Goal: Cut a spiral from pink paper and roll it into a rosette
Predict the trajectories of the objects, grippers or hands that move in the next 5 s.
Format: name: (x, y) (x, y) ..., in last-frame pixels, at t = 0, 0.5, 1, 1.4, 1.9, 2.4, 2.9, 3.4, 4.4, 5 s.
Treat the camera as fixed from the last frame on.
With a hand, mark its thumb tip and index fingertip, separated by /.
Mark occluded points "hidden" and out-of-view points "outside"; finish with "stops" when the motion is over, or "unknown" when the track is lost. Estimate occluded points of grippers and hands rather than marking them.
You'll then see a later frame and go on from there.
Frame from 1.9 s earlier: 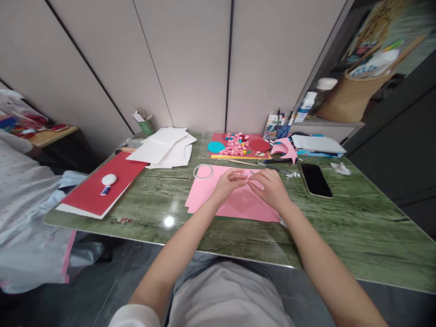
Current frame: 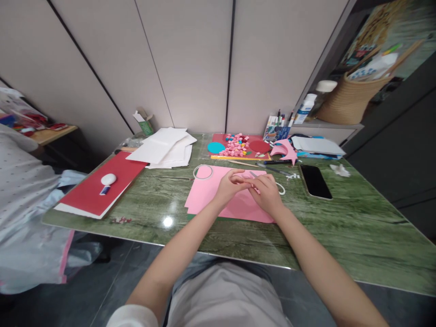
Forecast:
left hand: (252, 186)/(246, 172) (252, 187)/(246, 172) (250, 185)/(247, 172) (250, 185)/(246, 172) (249, 184)/(245, 172) (250, 182)/(246, 172) (248, 180)/(243, 171) (243, 178)/(242, 171) stops

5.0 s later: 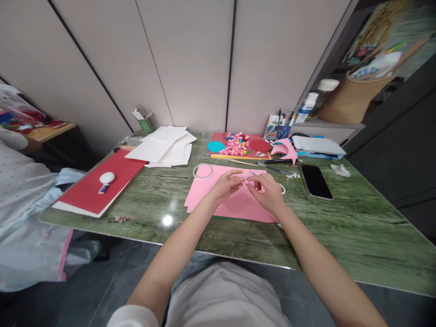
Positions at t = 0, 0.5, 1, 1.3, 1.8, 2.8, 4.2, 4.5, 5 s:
left hand: (243, 180)/(243, 172) (247, 181)/(247, 181) (246, 181)/(250, 182) (243, 180)/(248, 182) (250, 183)/(252, 185) (253, 186)/(251, 185) stops

